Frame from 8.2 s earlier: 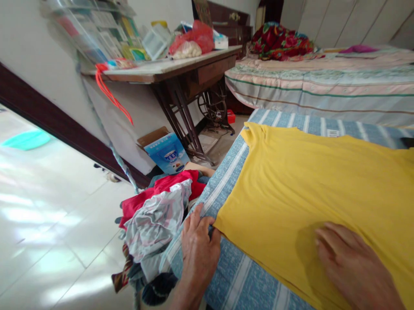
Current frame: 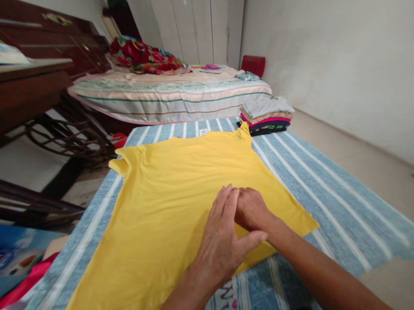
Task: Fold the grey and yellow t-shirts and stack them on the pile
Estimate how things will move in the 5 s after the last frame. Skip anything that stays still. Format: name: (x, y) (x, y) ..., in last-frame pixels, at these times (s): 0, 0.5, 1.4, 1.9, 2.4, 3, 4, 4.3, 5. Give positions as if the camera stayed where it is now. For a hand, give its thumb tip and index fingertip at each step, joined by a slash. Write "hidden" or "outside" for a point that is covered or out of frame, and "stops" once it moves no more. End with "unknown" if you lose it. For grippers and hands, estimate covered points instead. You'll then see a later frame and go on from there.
yellow t-shirt: (189, 196) (189, 196) (189, 196) (189, 196) (189, 196) (187, 176) stops
left hand: (258, 232)/(238, 191) (242, 225)/(237, 195) (238, 231)/(245, 205) (242, 220)/(252, 200) (242, 180)/(257, 172) (253, 168)/(246, 157) (245, 165)/(246, 156) stops
right hand: (232, 203)/(229, 201) (230, 210)/(230, 212) (229, 224)/(228, 226) (227, 217)/(225, 218) (243, 183)/(240, 185) (259, 164)/(258, 166) (255, 165)/(254, 169) (249, 153)/(250, 157) (249, 146)/(248, 143)

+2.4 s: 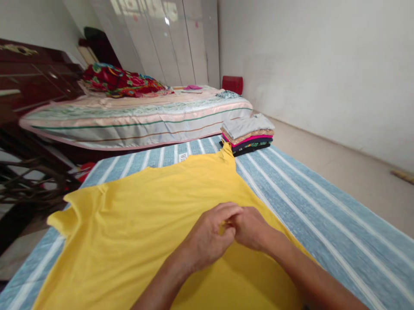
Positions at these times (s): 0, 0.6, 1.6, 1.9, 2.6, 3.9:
yellow t-shirt: (165, 228) (167, 215) stops
left hand: (228, 231)/(246, 217) (244, 197)/(234, 184) (234, 194)/(234, 183) (234, 196)/(233, 184) (236, 196)/(234, 184) (238, 196)/(236, 186)
right hand: (232, 225)/(230, 227) (249, 191)/(249, 193) (245, 194)/(245, 199) (237, 179)/(239, 184) (237, 170)/(234, 167) (234, 170)/(235, 170)

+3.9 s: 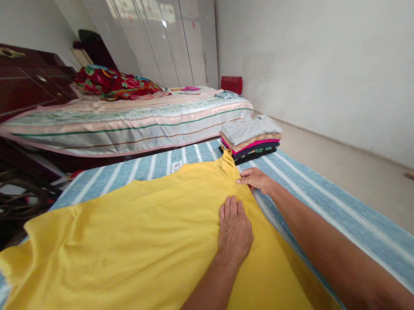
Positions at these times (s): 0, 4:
yellow t-shirt: (160, 241) (160, 250)
left hand: (243, 217)/(240, 203) (142, 263)/(143, 247)
right hand: (237, 183)/(238, 183) (247, 185)/(243, 181)

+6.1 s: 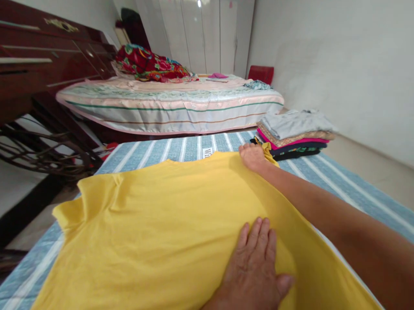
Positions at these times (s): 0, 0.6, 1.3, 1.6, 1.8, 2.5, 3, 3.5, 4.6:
yellow t-shirt: (184, 226) outside stops
left hand: (296, 280)/(276, 233) (278, 271)/(262, 230) (175, 251)/(159, 229) (168, 266)/(152, 240) outside/(178, 266) outside/(190, 279) outside outside/(201, 297) outside/(128, 294)
right hand: (242, 156)/(242, 154) (248, 191)/(247, 177) (276, 248)/(272, 215) (281, 273)/(275, 231) outside/(267, 308) unknown

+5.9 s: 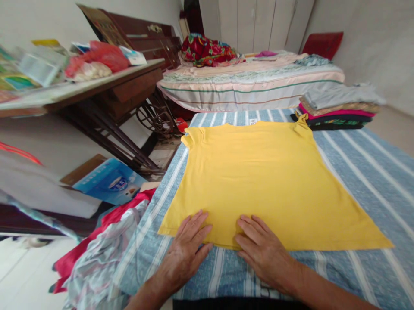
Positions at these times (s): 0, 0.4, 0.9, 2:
left hand: (207, 244)/(212, 229) (209, 245)/(215, 241) (206, 248)/(214, 246) (213, 217)/(215, 197)
right hand: (240, 251)/(237, 241) (245, 245)/(237, 244) (245, 251)/(237, 251) (238, 252)/(233, 226)

